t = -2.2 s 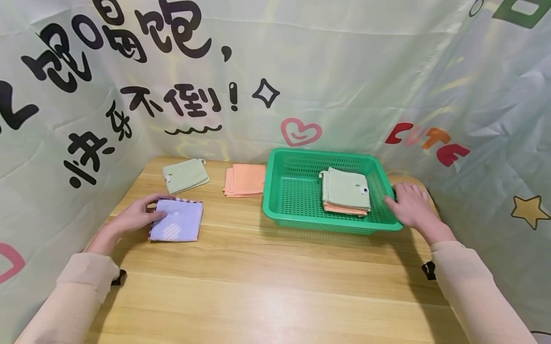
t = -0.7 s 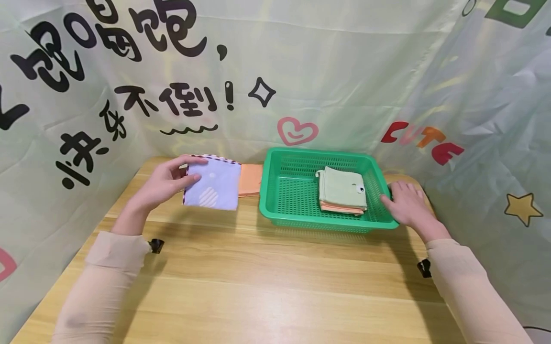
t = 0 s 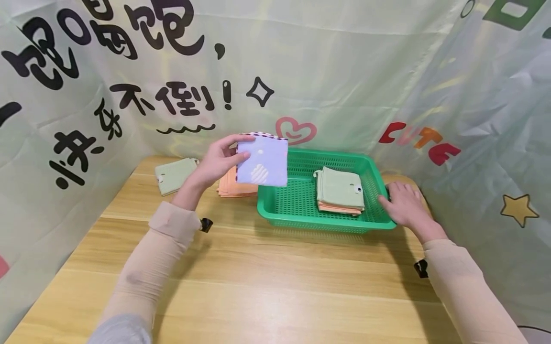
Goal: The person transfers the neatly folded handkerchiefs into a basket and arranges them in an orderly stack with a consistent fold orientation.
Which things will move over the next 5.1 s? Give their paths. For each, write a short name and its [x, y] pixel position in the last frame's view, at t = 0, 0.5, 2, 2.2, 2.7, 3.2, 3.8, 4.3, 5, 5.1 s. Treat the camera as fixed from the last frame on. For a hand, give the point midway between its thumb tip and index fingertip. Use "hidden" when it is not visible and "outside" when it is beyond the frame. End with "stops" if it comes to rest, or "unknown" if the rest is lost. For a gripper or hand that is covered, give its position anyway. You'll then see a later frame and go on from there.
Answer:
purple folded handkerchief: [263, 160] [292, 171] [294, 186] stops
left hand: [256, 148] [291, 155] [296, 170] [302, 170] [305, 163] [273, 142] [233, 163] [232, 178] [236, 186] [236, 186]

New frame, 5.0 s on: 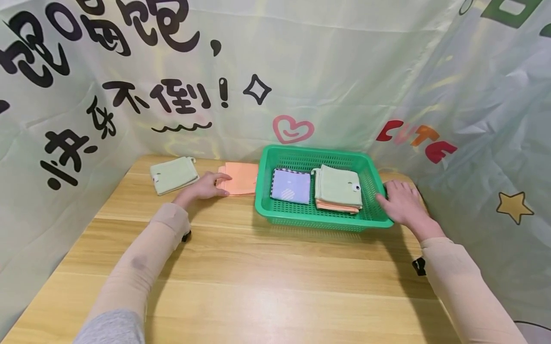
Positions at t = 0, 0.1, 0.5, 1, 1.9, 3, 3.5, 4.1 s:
orange folded handkerchief: [238, 179] [238, 179] [238, 179] [235, 180] [226, 173] [279, 155] [299, 169] [302, 176]
left hand: [234, 185] [234, 185] [233, 186] [231, 181] [223, 172] [274, 154] [298, 166] [302, 174]

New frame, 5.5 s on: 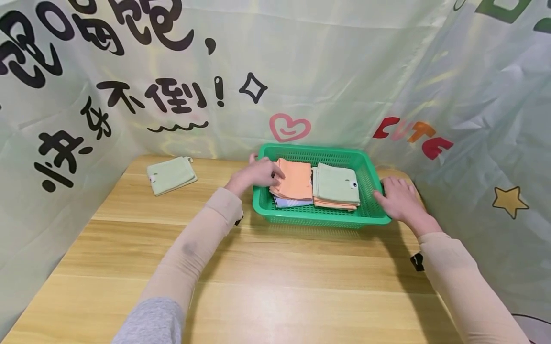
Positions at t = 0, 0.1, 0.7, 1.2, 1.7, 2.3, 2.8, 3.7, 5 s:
left hand: [287, 181] [286, 182] [286, 182] [284, 167] [249, 157] [186, 162] [159, 172] [163, 183] [166, 182]

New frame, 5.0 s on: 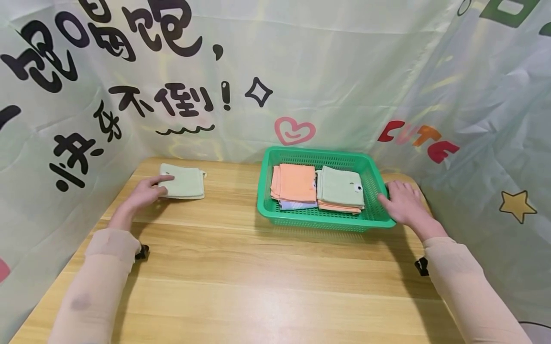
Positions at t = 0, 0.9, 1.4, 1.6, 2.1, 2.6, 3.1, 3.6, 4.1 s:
pale green folded handkerchief: [182, 183] [193, 171] [224, 161] [240, 158] [284, 160] [307, 162] [300, 174] [297, 176] [294, 179]
left hand: [173, 184] [186, 169] [219, 161] [235, 157] [281, 158] [304, 165] [295, 173] [292, 182] [290, 191]

